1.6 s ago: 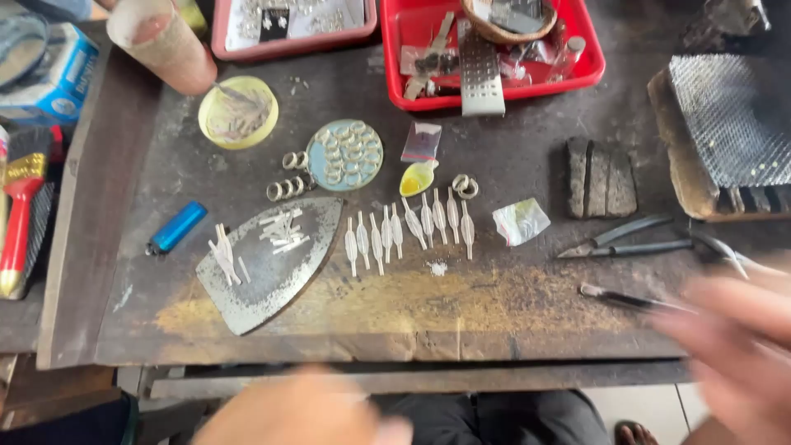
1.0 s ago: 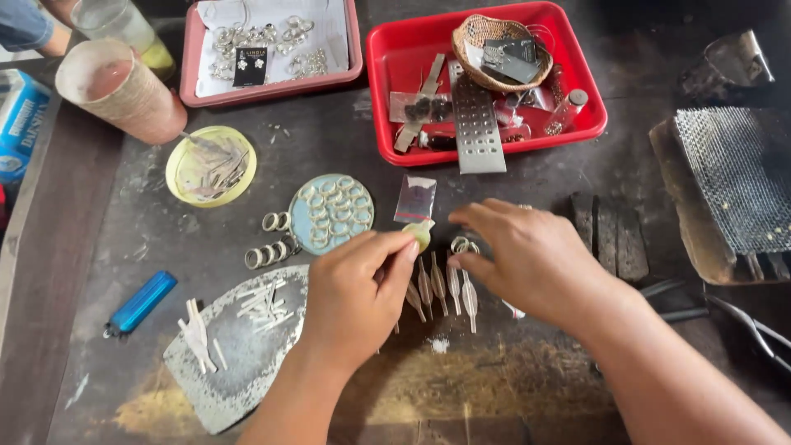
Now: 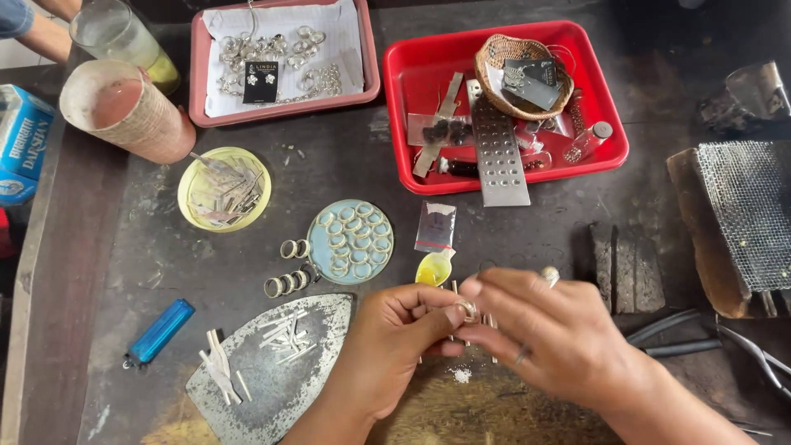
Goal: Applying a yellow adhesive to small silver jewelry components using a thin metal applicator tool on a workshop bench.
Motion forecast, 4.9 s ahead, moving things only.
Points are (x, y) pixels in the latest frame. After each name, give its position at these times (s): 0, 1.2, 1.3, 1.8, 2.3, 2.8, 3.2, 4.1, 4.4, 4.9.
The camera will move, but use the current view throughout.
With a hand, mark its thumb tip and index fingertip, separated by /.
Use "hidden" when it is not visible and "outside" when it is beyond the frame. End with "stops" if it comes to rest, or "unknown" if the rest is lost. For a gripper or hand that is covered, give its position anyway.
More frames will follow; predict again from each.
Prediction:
silver ring: (467, 311) (454, 352) (454, 352) (452, 351) (446, 344) (443, 341) (433, 334) (456, 386) stops
thin applicator brush: (519, 356) (477, 245) (476, 245) (474, 247) (474, 247) (476, 246) (485, 243) (538, 376) (531, 378) (523, 378)
left hand: (463, 307)/(471, 303) (436, 338)/(441, 332) (436, 337)/(441, 332) (433, 334)/(439, 327) (430, 336)/(435, 329) (427, 336)/(435, 327) (421, 337)/(429, 327) (448, 393)/(463, 383) stops
right hand: (466, 328)/(471, 278) (474, 243)/(474, 242) (473, 243)/(472, 243) (470, 247)/(472, 246) (473, 245)/(472, 245) (475, 242)/(476, 243) (488, 237)/(488, 237) (548, 371)/(543, 373) (539, 372)/(535, 373) (531, 375)/(524, 371)

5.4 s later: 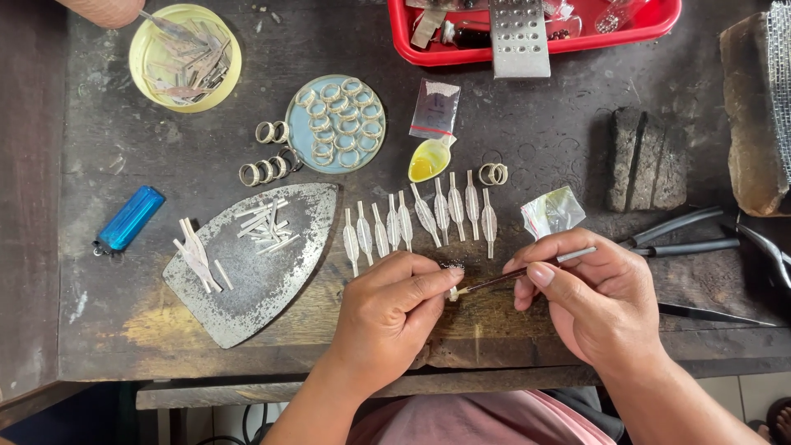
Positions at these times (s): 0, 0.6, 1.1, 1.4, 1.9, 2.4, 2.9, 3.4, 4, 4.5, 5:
silver ring: (452, 293) (449, 285) (456, 275) (444, 270) (463, 272) (456, 274) (459, 293) (456, 280) (441, 282) stops
thin applicator brush: (525, 271) (554, 258) (582, 257) (556, 267) (554, 266) (746, 320) (743, 315) (601, 297) (566, 331) stops
dark metal tweezers: (701, 314) (701, 314) (701, 314) (701, 314) (701, 314) (701, 314) (730, 360) (588, 298) (553, 340) (543, 339) (546, 339)
left hand: (443, 282)/(462, 274) (444, 282)/(456, 270) (453, 283)/(454, 272) (444, 284)/(440, 268) (463, 285)/(458, 273) (453, 283)/(449, 271) (451, 289)/(461, 274) (466, 293)/(455, 294) (460, 288)/(447, 301) stops
right hand: (534, 268)/(528, 263) (567, 256)/(557, 255) (577, 271)/(579, 251) (549, 278)/(524, 249) (538, 277)/(526, 246) (734, 326)/(709, 288) (691, 362)/(698, 325) (569, 308)/(568, 286) (522, 340)/(548, 318) (517, 334)/(536, 318) (515, 335)/(537, 316)

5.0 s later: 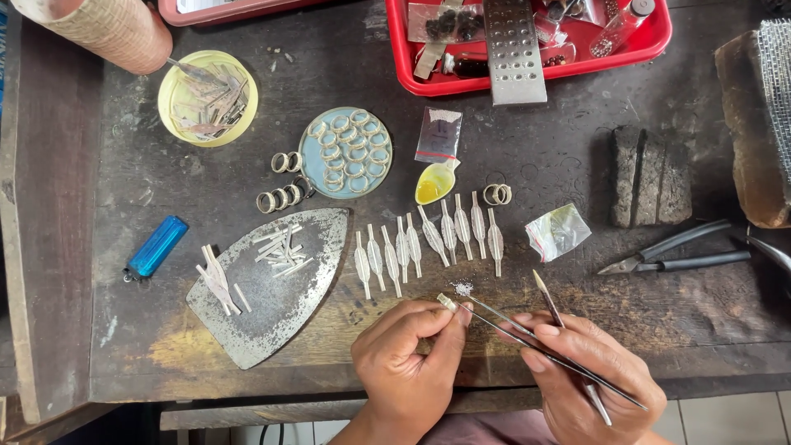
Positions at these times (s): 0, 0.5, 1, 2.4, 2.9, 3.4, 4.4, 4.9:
silver ring: (446, 302) (447, 302) (448, 303) (467, 319) (475, 333) (476, 335) (477, 340) (478, 341)
thin applicator brush: (571, 346) (567, 350) (567, 353) (621, 326) (590, 309) (585, 310) stops
dark metal tweezers: (556, 355) (550, 357) (553, 363) (618, 335) (578, 325) stops
left hand: (466, 307)/(454, 321) (466, 306)/(453, 324) (464, 306)/(453, 324) (459, 315)/(461, 306) (463, 322)/(479, 313) (469, 324)/(480, 316) (470, 325)/(482, 319) (471, 326)/(483, 322)
right hand: (526, 352)/(546, 333) (526, 354)/(544, 335) (522, 356)/(540, 337) (594, 351)/(585, 321) (571, 342)/(566, 316) (562, 341)/(562, 314) (560, 344)/(563, 315) (566, 346)/(565, 316)

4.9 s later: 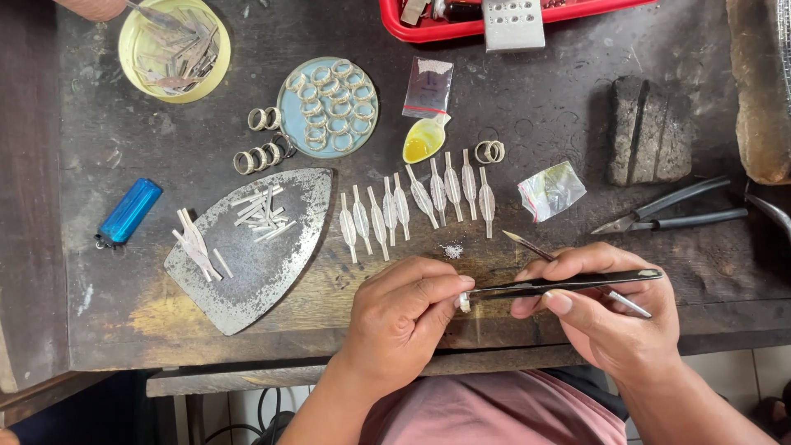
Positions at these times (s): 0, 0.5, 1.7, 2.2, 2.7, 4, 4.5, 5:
silver ring: (463, 302) (464, 302) (457, 291) (449, 280) (448, 270) (438, 257) stops
thin applicator brush: (576, 274) (577, 275) (708, 274) (661, 265) (662, 264) (467, 95) (476, 91) (563, 232)
dark metal tweezers: (565, 284) (565, 287) (746, 288) (634, 303) hidden hidden hidden hidden
left hand: (457, 287)/(469, 282) (457, 287)/(469, 282) (446, 282)/(456, 278) (442, 278)/(442, 275) (447, 276)/(444, 269) (436, 252)/(433, 253) (435, 253)/(428, 253) (436, 264)/(432, 259)
right hand: (554, 305)/(554, 275) (554, 306)/(554, 276) (672, 306)/(664, 273) (689, 327)/(646, 264) (685, 278)/(628, 222) (452, 98)/(455, 107) (463, 91)/(463, 94) (564, 239)/(554, 223)

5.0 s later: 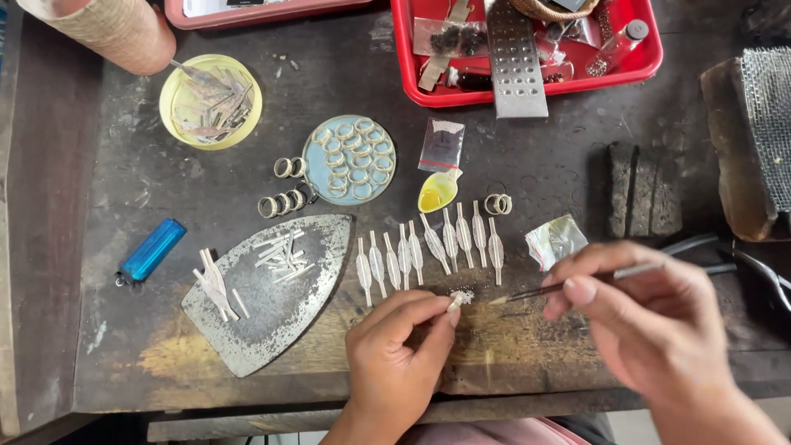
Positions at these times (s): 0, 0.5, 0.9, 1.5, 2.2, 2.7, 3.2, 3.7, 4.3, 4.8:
silver ring: (456, 302) (472, 336) (471, 340) (472, 340) (462, 331) (453, 306) stops
thin applicator brush: (575, 284) (580, 325) (543, 320) (542, 321) (561, 314) (537, 292) (527, 288) (530, 288) (530, 288) (524, 284)
left hand: (453, 310)/(450, 305) (464, 328)/(478, 321) (460, 331)/(478, 324) (460, 331)/(478, 326) (454, 322)/(464, 314) (450, 313)/(448, 306) stops
right hand: (575, 291)/(566, 276) (578, 329)/(573, 319) (542, 322)/(541, 317) (538, 325)/(539, 317) (561, 326)/(562, 309) (541, 297)/(537, 288) (532, 291)/(529, 283) (533, 290)/(532, 282) (533, 289)/(532, 281) (530, 290)/(527, 277)

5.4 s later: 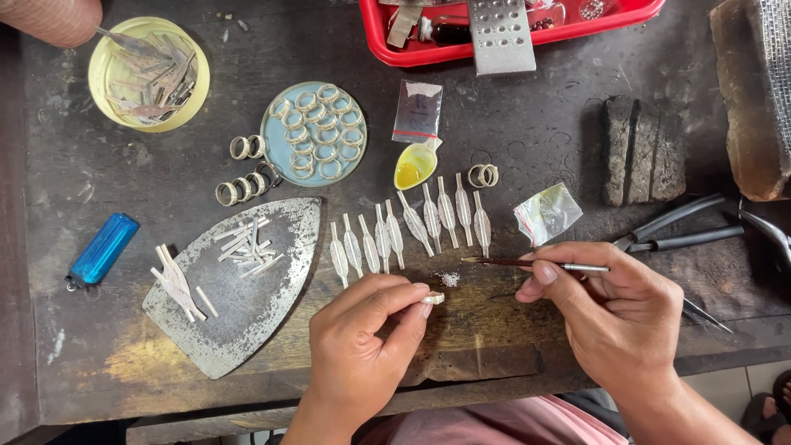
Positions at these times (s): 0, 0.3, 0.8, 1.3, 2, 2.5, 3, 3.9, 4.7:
silver ring: (434, 298) (433, 300) (437, 307) (439, 318) (440, 319) (438, 321) (451, 309) stops
thin applicator brush: (534, 265) (533, 265) (540, 271) (516, 288) (516, 292) (523, 292) (540, 288) stops
left hand: (423, 299)/(428, 292) (423, 300)/(428, 291) (430, 304)/(437, 291) (433, 307)/(444, 297) (432, 310)/(444, 300) (433, 313)/(442, 303) (463, 320)/(453, 322) stops
right hand: (537, 265)/(537, 254) (536, 264)/(535, 256) (553, 270)/(543, 263) (536, 283)/(523, 282) (530, 295)/(520, 280) (544, 295)/(531, 278) (564, 286)/(550, 281) (556, 291)/(543, 283) (559, 292)/(545, 282)

